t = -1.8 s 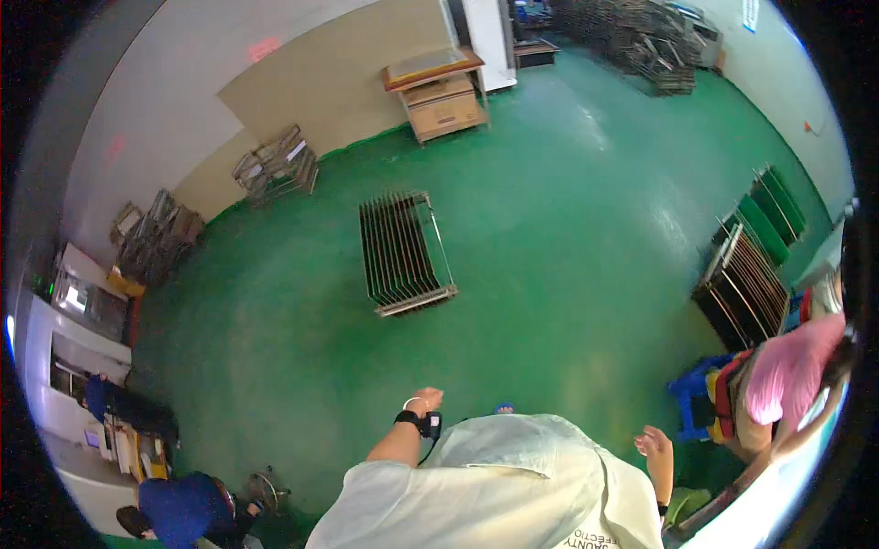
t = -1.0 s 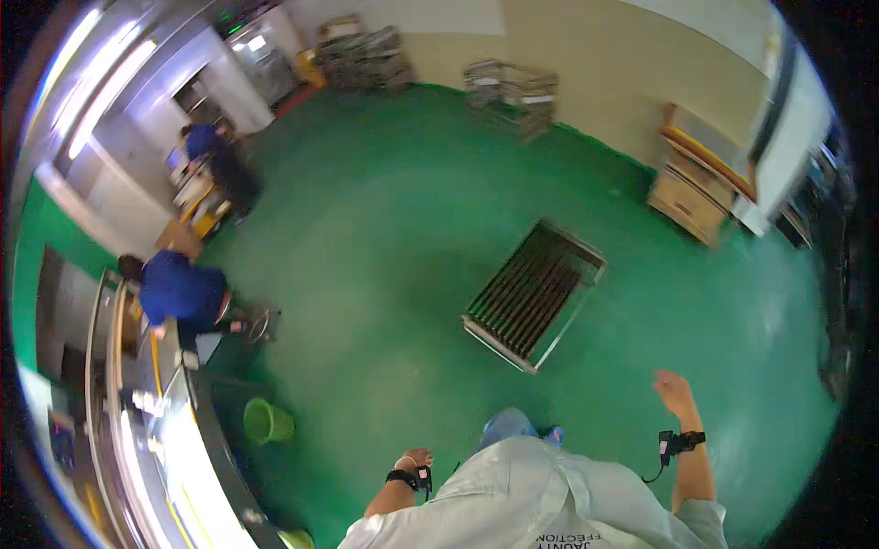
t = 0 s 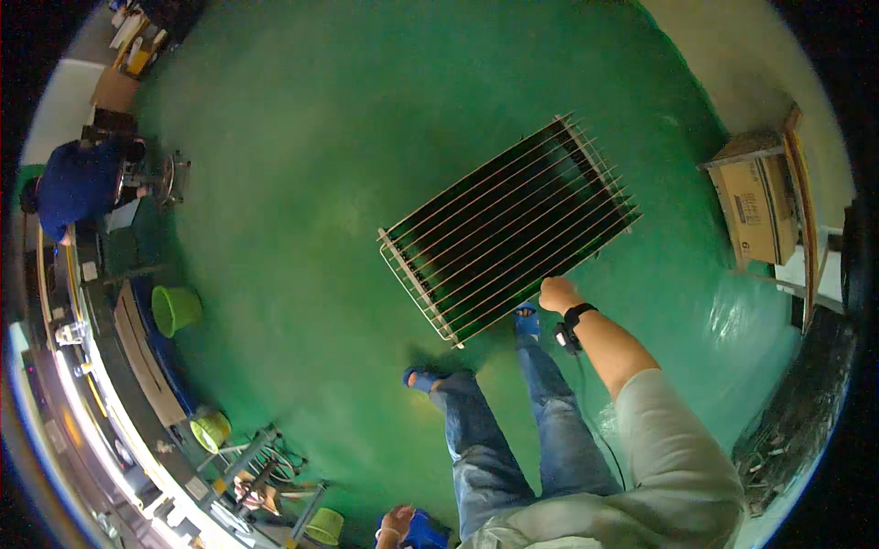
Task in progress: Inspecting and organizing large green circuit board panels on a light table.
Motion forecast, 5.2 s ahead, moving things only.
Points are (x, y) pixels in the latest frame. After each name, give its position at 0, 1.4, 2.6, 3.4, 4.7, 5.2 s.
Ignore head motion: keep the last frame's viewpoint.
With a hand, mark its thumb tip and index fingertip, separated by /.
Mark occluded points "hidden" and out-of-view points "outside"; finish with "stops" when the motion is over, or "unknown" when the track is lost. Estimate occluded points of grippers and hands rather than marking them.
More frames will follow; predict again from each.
metal rack of circuit board panels: (508, 229) (508, 229) (407, 297) (314, 373) (291, 379) (291, 379)
left hand: (407, 511)/(408, 503) (424, 304)/(437, 311) (398, 382)/(404, 381) (381, 453)/(389, 436) (542, 512)/(545, 503) (578, 534)/(582, 526)
right hand: (545, 294)/(549, 294) (614, 283)/(614, 278) (520, 282)/(515, 272) (381, 311)/(376, 299) (510, 374)/(515, 368) (358, 477)/(361, 468)

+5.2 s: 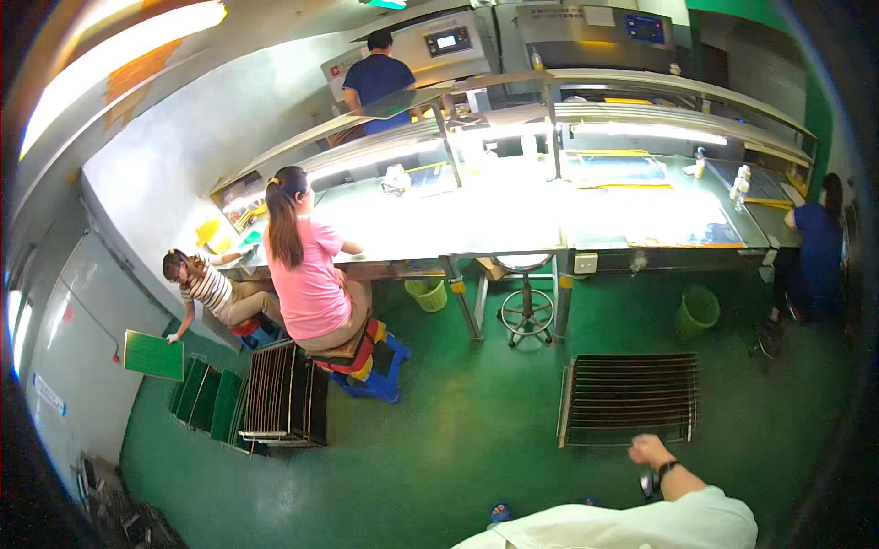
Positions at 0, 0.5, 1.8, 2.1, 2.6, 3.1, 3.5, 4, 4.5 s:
left hand: (390, 534)/(390, 537) (384, 497)/(387, 502) (428, 390)/(434, 395) (461, 457)/(459, 462) (454, 425)/(459, 435) (441, 421)/(448, 430) (450, 433)/(452, 441) (441, 428)/(448, 435) (428, 415)/(434, 423)
right hand: (634, 450)/(634, 452) (626, 421)/(623, 420) (595, 257)/(601, 262) (564, 248)/(570, 251) (551, 255)/(557, 256) (554, 255)/(560, 254) (560, 259)/(566, 256) (573, 261)/(579, 257) (575, 266)/(585, 260)

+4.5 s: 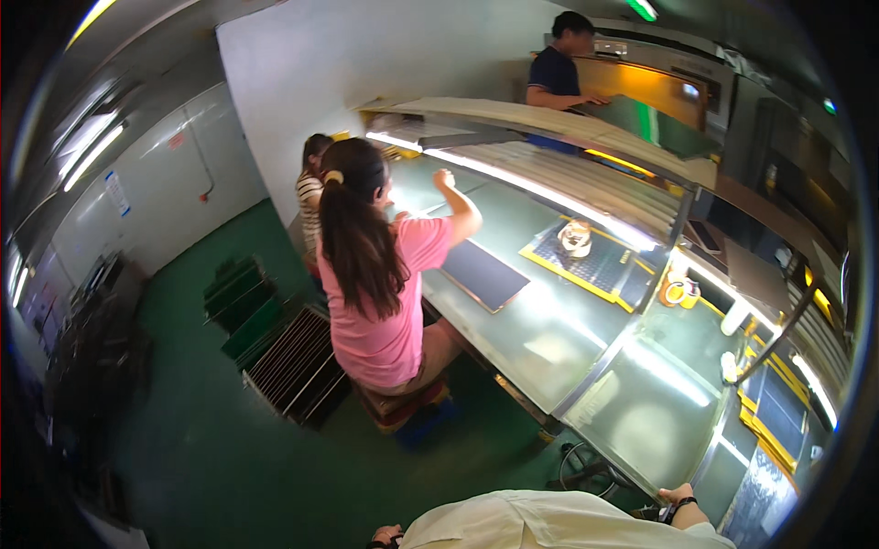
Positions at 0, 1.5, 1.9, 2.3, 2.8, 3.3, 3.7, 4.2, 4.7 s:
left hand: (403, 519)/(403, 526) (404, 526)/(402, 534) (406, 528)/(404, 534) (411, 532)/(404, 532) (406, 531)/(404, 537) (409, 540)/(404, 540) (413, 541)/(407, 538) (409, 537)/(406, 539) (396, 536)/(390, 538)
right hand: (661, 494)/(674, 491) (664, 489)/(672, 493) (663, 488)/(674, 492) (649, 464)/(659, 468) (624, 427)/(635, 426) (613, 420)/(624, 414) (618, 422)/(628, 415) (655, 467)/(667, 461) (662, 495)/(675, 499)

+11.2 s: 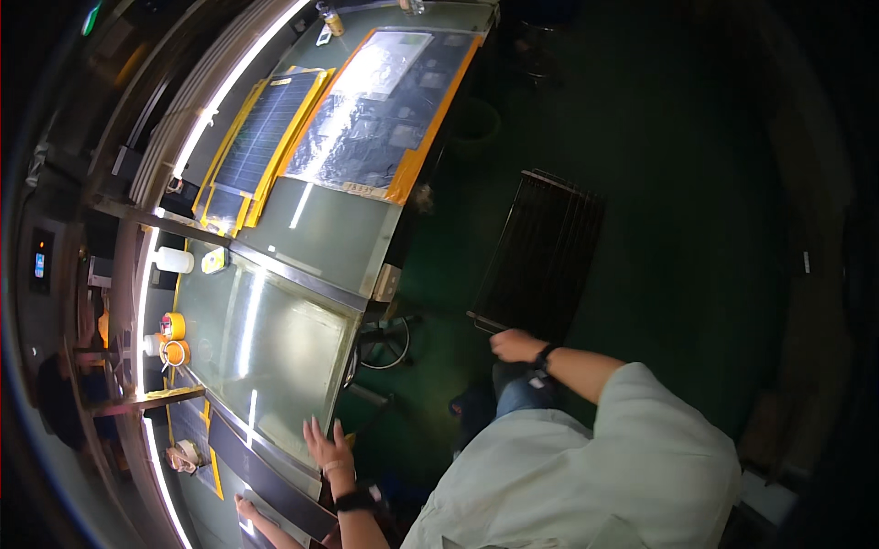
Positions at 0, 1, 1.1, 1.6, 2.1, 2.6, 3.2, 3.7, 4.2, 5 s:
large green circuit board panel: hidden hidden hidden hidden (515, 233) (521, 231) (560, 204) (586, 220) (387, 282) (297, 277)
right hand: (501, 349)/(504, 351) (592, 289)/(592, 293) (594, 287)/(594, 292) (541, 238)/(544, 245) (521, 228)/(527, 233) (526, 227)/(531, 230) (602, 177)/(612, 196) (694, 242)/(696, 276) (558, 325)/(562, 345) (459, 371)/(450, 372)

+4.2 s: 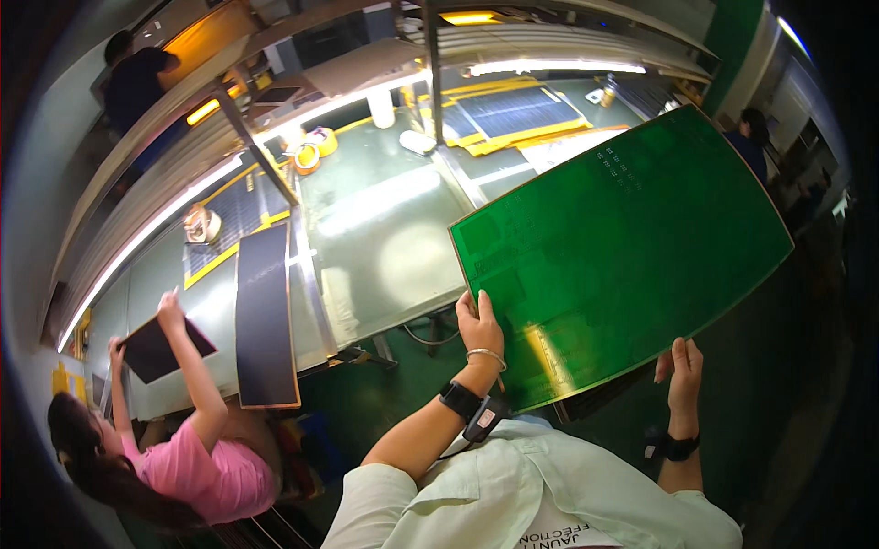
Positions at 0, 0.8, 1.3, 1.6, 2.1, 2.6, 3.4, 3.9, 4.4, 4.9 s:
large green circuit board panel: (618, 254) (576, 205) (465, 280) (448, 281) (450, 268) (437, 279) (445, 259) (445, 253) (437, 257) (434, 251)
left hand: (481, 293)/(473, 290) (413, 302)/(410, 299) (356, 347)/(349, 350) (333, 334)/(330, 341) (313, 312)/(323, 322) (307, 297)/(312, 305) (351, 382)/(359, 392) (339, 366)/(353, 363) (337, 365)/(353, 357) (333, 359)/(345, 350)
right hand: (683, 337)/(671, 356) (626, 326)/(610, 328) (521, 329)/(509, 341) (496, 337)/(485, 348) (579, 250)/(581, 244) (584, 244)/(587, 230) (581, 251)/(581, 249) (577, 255)/(576, 252) (575, 245)/(573, 251) (578, 237)/(574, 242)

